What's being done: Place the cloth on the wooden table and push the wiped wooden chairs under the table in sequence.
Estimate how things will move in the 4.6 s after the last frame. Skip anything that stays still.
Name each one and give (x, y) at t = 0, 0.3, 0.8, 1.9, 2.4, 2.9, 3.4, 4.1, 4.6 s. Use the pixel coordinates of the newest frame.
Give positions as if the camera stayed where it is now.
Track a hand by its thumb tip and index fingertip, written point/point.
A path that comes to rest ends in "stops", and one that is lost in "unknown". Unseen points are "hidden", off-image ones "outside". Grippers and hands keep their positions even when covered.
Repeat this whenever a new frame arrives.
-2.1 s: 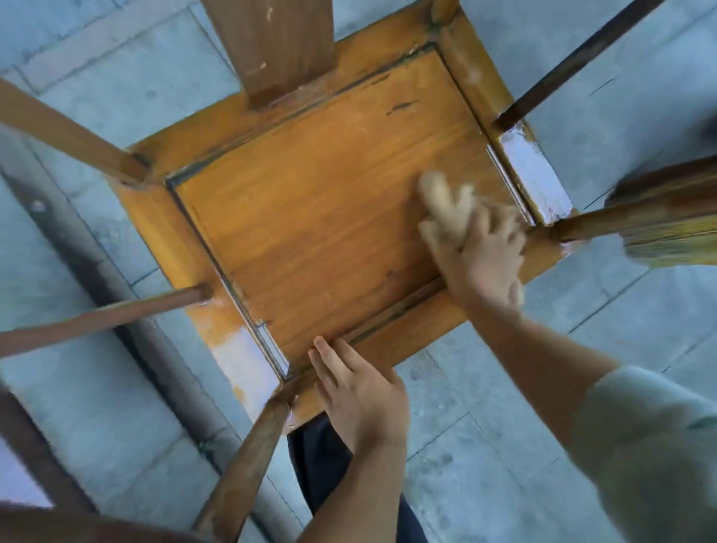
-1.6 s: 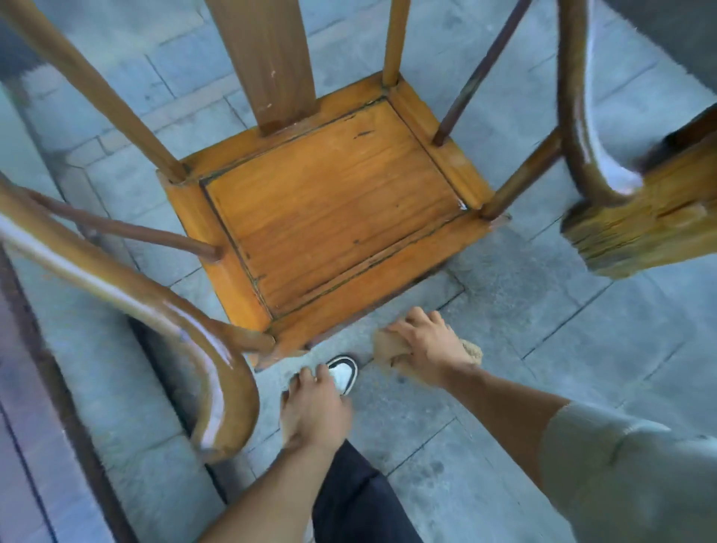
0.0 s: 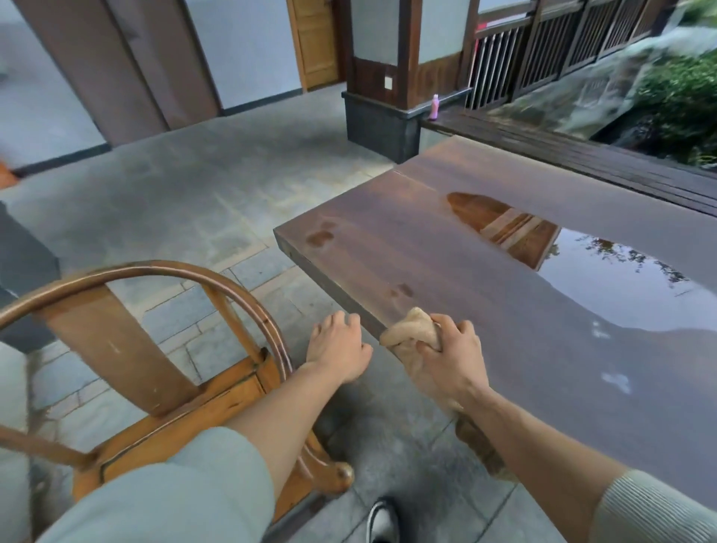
tan cloth: (413, 339) (414, 284) (405, 246) (321, 232) stops
wooden armchair with curved back: (174, 414) (174, 414) (174, 414) (174, 414) (174, 414) (174, 414) (127, 360) (107, 359) (110, 360)
left hand: (365, 342)/(353, 318) (382, 286)/(369, 274) (374, 236)/(360, 226) (307, 193)/(307, 190) (349, 197)/(363, 196) (238, 256)/(252, 265) (102, 281)/(146, 285) (111, 271)/(128, 272) (115, 272)/(119, 275)
right hand: (418, 340)/(423, 318) (414, 274)/(422, 258) (406, 223)/(409, 211) (352, 203)/(360, 208) (360, 205)/(374, 217) (198, 289)/(197, 313) (37, 319)/(14, 319) (27, 310)/(17, 326) (19, 312)/(12, 323)

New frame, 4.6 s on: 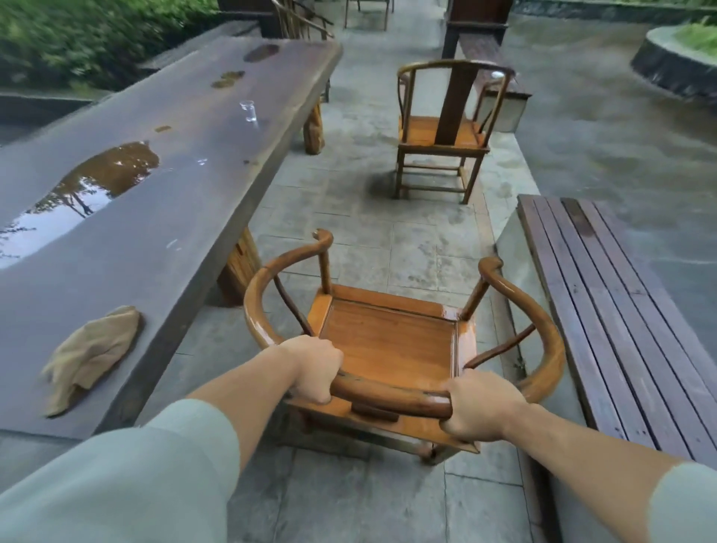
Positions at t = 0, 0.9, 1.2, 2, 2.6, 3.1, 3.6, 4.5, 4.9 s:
wooden armchair with curved back: (390, 353) (381, 349) (374, 332) (383, 312) (372, 282) (357, 272) (348, 270) (381, 159) (381, 159)
left hand: (325, 396)/(323, 383) (378, 412)/(368, 401) (433, 376)/(417, 368) (490, 299)/(481, 301) (479, 240)/(471, 242) (456, 219)/(450, 216) (439, 232)/(433, 234) (465, 122)/(435, 116) (484, 81)/(466, 73)
right hand: (445, 417)/(456, 413) (492, 383)/(486, 370) (498, 320)/(490, 309) (502, 238)/(492, 234) (467, 196)/(458, 192) (442, 177)/(430, 177) (436, 187)/(427, 185) (467, 118)/(443, 116) (494, 81)/(482, 74)

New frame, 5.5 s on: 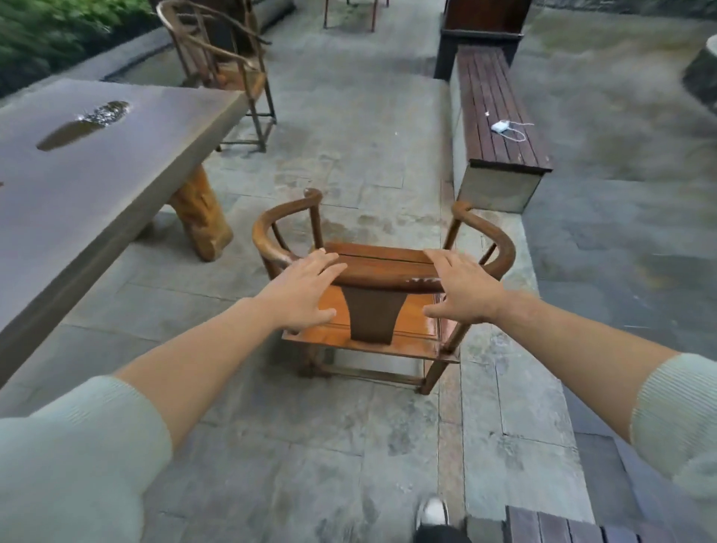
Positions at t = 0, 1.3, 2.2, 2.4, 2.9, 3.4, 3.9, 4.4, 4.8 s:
wooden armchair with curved back: (379, 297) (310, 292) (255, 285) (251, 288) (237, 285) (237, 283) (233, 351) stops
left hand: (337, 310)/(342, 260) (296, 296)/(289, 295) (296, 262)/(288, 266) (295, 254)/(289, 258) (288, 235)/(282, 238) (281, 236)/(278, 241) (273, 133)/(251, 152) (296, 80)/(281, 88) (293, 26)/(284, 28)
right hand: (420, 310)/(426, 249) (380, 265)/(372, 259) (332, 208)/(326, 208) (329, 201)/(318, 202) (305, 189)/(298, 185) (301, 190)/(295, 187) (276, 154)/(267, 163) (305, 82)/(298, 80) (309, 20)/(306, 17)

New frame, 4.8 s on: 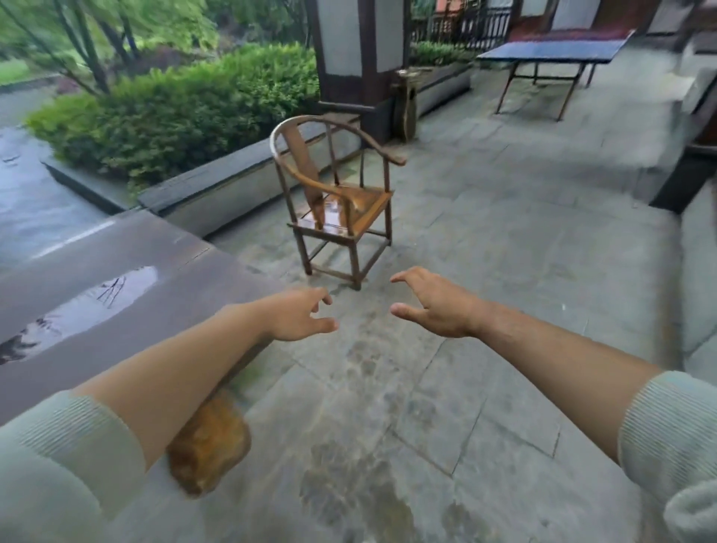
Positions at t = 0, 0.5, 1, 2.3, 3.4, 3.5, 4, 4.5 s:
wooden armchair with curved back: (342, 207) (342, 207) (342, 207) (342, 205) (324, 219) (324, 219) (297, 234) (293, 242)
left hand: (342, 322)/(331, 302) (331, 186)/(328, 180) (281, 144)/(277, 142) (292, 122)/(294, 122) (300, 126)/(300, 125) (303, 125)/(304, 125) (308, 135)/(309, 132) (323, 143)/(321, 142)
right hand: (391, 307)/(394, 279) (371, 177)/(372, 169) (298, 135)/(298, 130) (270, 134)/(275, 137) (268, 129)/(267, 133) (269, 129)/(269, 131) (275, 135)/(273, 138) (288, 134)/(285, 139)

